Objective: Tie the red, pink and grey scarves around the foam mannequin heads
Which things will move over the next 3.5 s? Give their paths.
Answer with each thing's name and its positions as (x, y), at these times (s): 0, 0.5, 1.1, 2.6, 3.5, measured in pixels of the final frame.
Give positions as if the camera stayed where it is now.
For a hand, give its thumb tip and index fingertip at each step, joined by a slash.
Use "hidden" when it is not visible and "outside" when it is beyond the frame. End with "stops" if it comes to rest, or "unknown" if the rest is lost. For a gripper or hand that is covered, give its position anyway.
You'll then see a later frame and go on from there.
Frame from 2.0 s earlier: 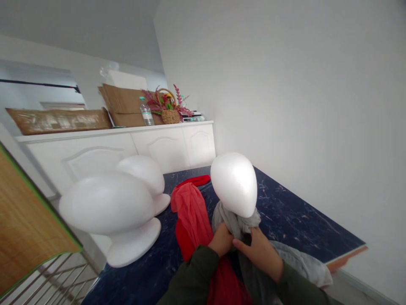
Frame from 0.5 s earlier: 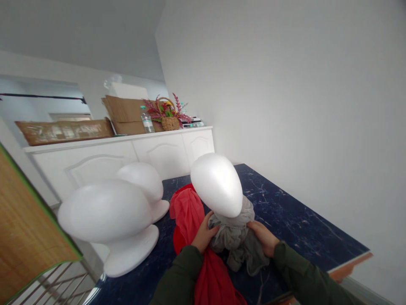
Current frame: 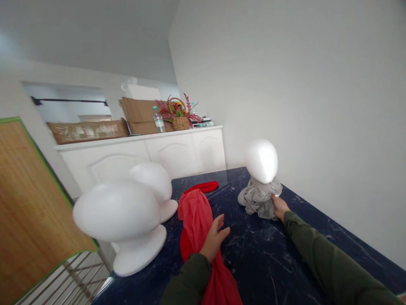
white foam mannequin head: (261, 162) (265, 162) (269, 163) stops
pink scarf: (199, 225) (199, 225) (204, 234) (250, 233) (252, 235)
left hand: (228, 228)/(223, 216) (230, 230)/(229, 222) (202, 229)/(200, 227) (226, 235)/(229, 228) (208, 224)/(216, 214)
right hand: (268, 195)/(265, 193) (269, 189)/(269, 190) (264, 196)/(279, 186) (252, 216)/(247, 220) unknown

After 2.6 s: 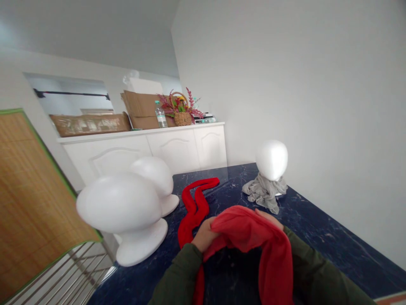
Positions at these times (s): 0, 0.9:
left hand: (227, 230)/(230, 223) (209, 219)/(217, 209)

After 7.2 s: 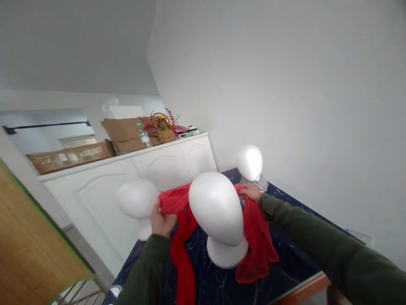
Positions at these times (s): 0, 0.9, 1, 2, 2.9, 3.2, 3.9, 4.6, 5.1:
pink scarf: (252, 229) (241, 269) (232, 271) (203, 259) (206, 253) (204, 252) (203, 252) (207, 250) (211, 248)
left hand: (162, 201)/(166, 193) (199, 251)/(205, 239) (199, 250)/(206, 242) (190, 243)/(207, 244) (192, 249)/(199, 240) (192, 241)/(200, 234) unknown
right hand: (239, 193)/(238, 193) (244, 253)/(243, 250) (237, 256)/(236, 252) (213, 273)/(206, 256) (218, 258)/(224, 261) (219, 256)/(219, 257) (203, 294)/(198, 258) (218, 264)/(216, 261) (225, 258)/(236, 235)

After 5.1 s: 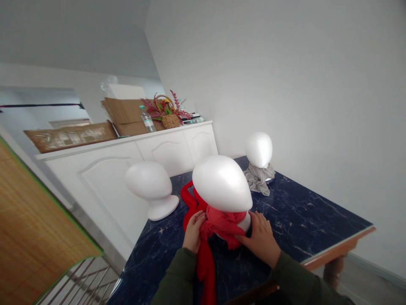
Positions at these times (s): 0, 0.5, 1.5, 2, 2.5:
white foam mannequin head: (222, 186) (227, 182) (286, 160) (292, 161) (292, 161)
pink scarf: (225, 225) (234, 226) (282, 189) stops
red scarf: (204, 250) (204, 250) (204, 250) (203, 220) (221, 221)
left hand: (205, 217)/(203, 211) (217, 224)/(216, 208) (205, 226)/(195, 215) (202, 225)/(202, 213) (218, 246)/(226, 236)
right hand: (239, 234)/(248, 215) (248, 229)/(253, 209) (288, 197)/(302, 192) (276, 215)/(288, 200) (214, 209)/(212, 219)

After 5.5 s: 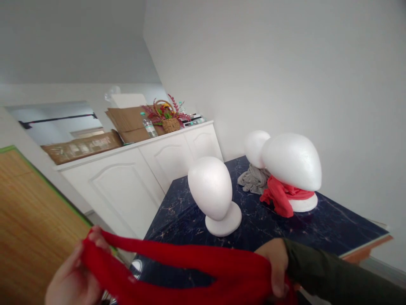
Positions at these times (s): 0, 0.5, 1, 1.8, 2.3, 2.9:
red scarf: (203, 264) (221, 167) (243, 200) (233, 219) (232, 222) (223, 226)
right hand: (288, 302)/outside (264, 168)/(260, 170) (234, 180)/(237, 184) (231, 220)/(228, 224) (233, 222)/(228, 221) (236, 212)/(238, 215)

